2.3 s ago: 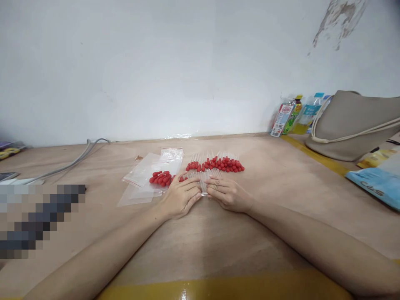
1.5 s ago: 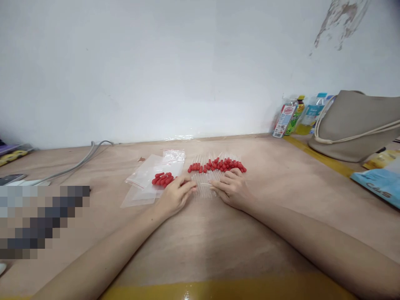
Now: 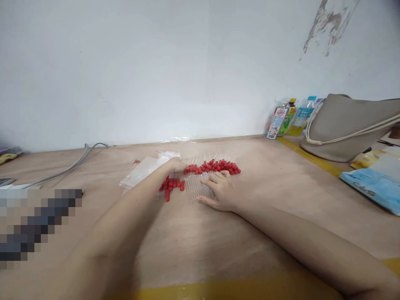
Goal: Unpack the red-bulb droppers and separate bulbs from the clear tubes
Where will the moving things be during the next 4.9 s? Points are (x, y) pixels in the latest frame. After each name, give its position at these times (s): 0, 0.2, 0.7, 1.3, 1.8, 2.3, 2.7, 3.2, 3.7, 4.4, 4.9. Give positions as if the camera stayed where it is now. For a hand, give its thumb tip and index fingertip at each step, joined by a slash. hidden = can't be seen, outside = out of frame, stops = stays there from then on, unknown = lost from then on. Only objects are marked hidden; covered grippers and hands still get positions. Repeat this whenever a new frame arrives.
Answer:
red rubber bulb: (186, 171) (185, 171) (179, 159) (189, 188) (192, 193) (192, 196) (190, 197) (178, 189) (157, 168) (154, 177) hidden
clear dropper tube: hidden hidden (187, 154) (201, 187) (201, 192) (200, 195) (200, 196) (208, 185) (213, 176) hidden hidden
left hand: (188, 169)/(184, 171) (187, 169)/(185, 170) (183, 163)/(182, 159) (190, 190)/(193, 186) (195, 194)/(199, 190) (193, 196)/(197, 196) (191, 198)/(194, 199) (182, 193)/(186, 196) (160, 170)/(162, 161) (164, 171)/(164, 171) (185, 166)/(183, 166)
right hand: (198, 199)/(200, 182) (198, 198)/(201, 182) (200, 194)/(202, 178) (203, 189)/(201, 187) (201, 193)/(199, 191) (204, 197)/(201, 197) (205, 198)/(200, 197) (214, 189)/(207, 188) (218, 178)/(212, 174) (206, 189)/(207, 181) (206, 190)/(207, 181)

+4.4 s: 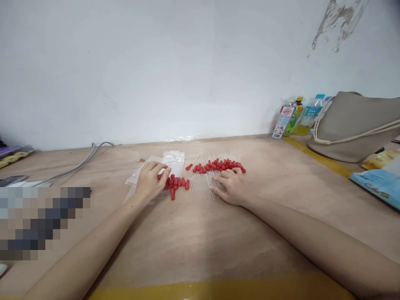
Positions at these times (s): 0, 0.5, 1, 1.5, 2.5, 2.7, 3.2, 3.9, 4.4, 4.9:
red rubber bulb: (189, 167) (189, 166) (185, 157) (194, 185) (199, 192) (199, 193) (198, 195) (196, 197) (180, 176) (161, 167)
clear dropper tube: (196, 159) (196, 159) (191, 147) (208, 184) (207, 191) (207, 192) (206, 194) (206, 196) (216, 176) (216, 179)
left hand: (169, 169)/(169, 170) (189, 165)/(187, 165) (186, 160)/(187, 157) (191, 188)/(195, 182) (202, 194)/(205, 190) (201, 195)/(205, 192) (200, 196)/(204, 197) (195, 197)/(199, 199) (178, 179)/(184, 175) (165, 171)/(162, 165)
right hand: (211, 188)/(212, 180) (211, 189)/(212, 180) (212, 185)/(213, 171) (212, 186)/(211, 178) (210, 192)/(208, 191) (210, 194)/(207, 193) (211, 196)/(207, 197) (217, 196)/(209, 195) (220, 181)/(216, 177) (220, 181)/(215, 177)

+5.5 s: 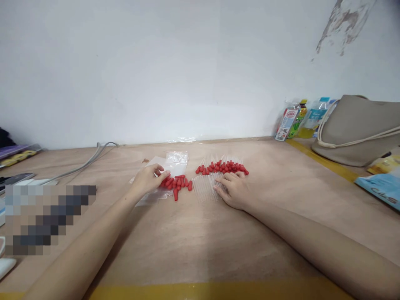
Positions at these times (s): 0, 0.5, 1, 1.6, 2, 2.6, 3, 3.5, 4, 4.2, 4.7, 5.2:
red rubber bulb: (198, 171) (198, 171) (198, 170) (194, 166) (196, 186) (199, 193) (202, 196) (201, 197) (199, 200) (190, 196) (171, 167) (167, 176)
clear dropper tube: hidden hidden hidden (200, 158) (211, 186) (210, 192) (209, 195) (208, 197) (208, 199) (218, 192) (216, 179) hidden
left hand: (169, 171)/(163, 172) (158, 163)/(159, 172) (197, 171)/(193, 172) (192, 168)/(191, 170) (190, 191)/(191, 193) (202, 196)/(205, 192) (204, 198)/(207, 193) (203, 200)/(205, 201) (200, 202)/(201, 204) (193, 199)/(196, 200) (171, 173)/(177, 164) (175, 174)/(172, 178)
right hand: (215, 187)/(216, 182) (215, 186)/(216, 183) (215, 186)/(216, 182) (216, 185)/(215, 177) (214, 187)/(212, 174) (212, 195)/(210, 192) (211, 196)/(210, 195) (211, 199)/(208, 200) (214, 201)/(210, 200) (220, 194)/(215, 193) (221, 180)/(216, 177) (213, 187)/(213, 183)

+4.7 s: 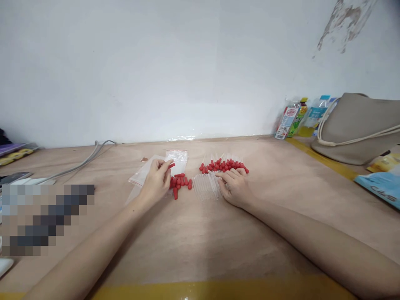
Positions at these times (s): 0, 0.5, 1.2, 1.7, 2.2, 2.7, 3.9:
red rubber bulb: (171, 166) (166, 175) hidden hidden hidden hidden hidden
red rubber bulb: hidden hidden (202, 169) (199, 168) (197, 182) (202, 190) (202, 197)
clear dropper tube: hidden hidden hidden (204, 159) (209, 181) (210, 189) (209, 197)
left hand: (171, 172)/(176, 162) (174, 173)/(171, 177) (201, 163)/(197, 167) (201, 160)/(197, 164) (196, 184)/(197, 182) (204, 191)/(206, 185) (203, 199)/(206, 200)
right hand: (221, 179)/(216, 176) (213, 186)/(213, 182) (211, 191)/(213, 183) (212, 188)/(214, 180) (213, 187)/(212, 174) (212, 189)/(211, 190) (213, 200)/(208, 197)

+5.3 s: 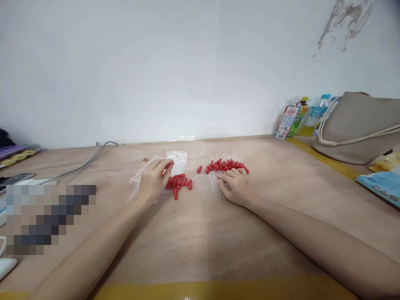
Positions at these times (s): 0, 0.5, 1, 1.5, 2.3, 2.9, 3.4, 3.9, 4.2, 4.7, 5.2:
red rubber bulb: (170, 165) (167, 173) hidden hidden hidden hidden hidden hidden hidden hidden hidden
red rubber bulb: (199, 169) (199, 169) (199, 169) (201, 168) (191, 185) (198, 195) (197, 203) (197, 202) (199, 207) (197, 208) (191, 189)
clear dropper tube: hidden (204, 161) (204, 161) (204, 160) (207, 180) (209, 194) (207, 202) (208, 201) (207, 206) (206, 207) (216, 177)
left hand: (171, 166)/(174, 164) (172, 171)/(173, 169) (178, 165)/(178, 165) (203, 167)/(199, 165) (191, 189)/(194, 184) (199, 198)/(202, 194) (198, 205)/(200, 205) (198, 205)/(201, 204) (201, 209)/(200, 209) (199, 208)/(194, 213) (190, 192)/(196, 186)
right hand: (219, 181)/(217, 178) (214, 189)/(215, 179) (218, 181)/(216, 176) (224, 171)/(225, 180) (224, 178)/(218, 171) (211, 196)/(212, 194) (210, 204)/(212, 203) (209, 206)/(208, 203) (206, 208)/(210, 210) (210, 209)/(209, 206) (221, 179)/(215, 174)

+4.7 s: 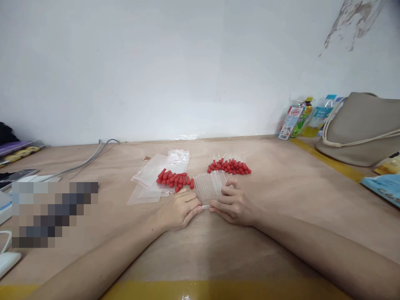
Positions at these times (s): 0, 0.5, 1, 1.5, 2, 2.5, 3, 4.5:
red rubber bulb: (199, 207) (193, 188) (180, 172) (182, 179) hidden hidden hidden hidden
clear dropper tube: (208, 206) (219, 176) (219, 181) hidden hidden hidden hidden hidden
red rubber bulb: hidden hidden hidden hidden hidden (209, 169) (207, 168) (220, 191)
clear dropper tube: hidden hidden hidden hidden hidden hidden (213, 158) (207, 190)
left hand: (201, 208)/(196, 212) (192, 190)/(199, 185) (183, 175)/(180, 172) (191, 180)/(187, 179) (186, 172)/(185, 173) (214, 163)/(209, 163) (216, 157)/(213, 158) (204, 192)/(204, 190)
right hand: (212, 208)/(211, 205) (223, 179)/(217, 173) (218, 181)/(218, 179) (220, 183)/(222, 177) (224, 178)/(223, 178) (222, 179)/(221, 177) (222, 180)/(221, 178) (220, 193)/(217, 191)

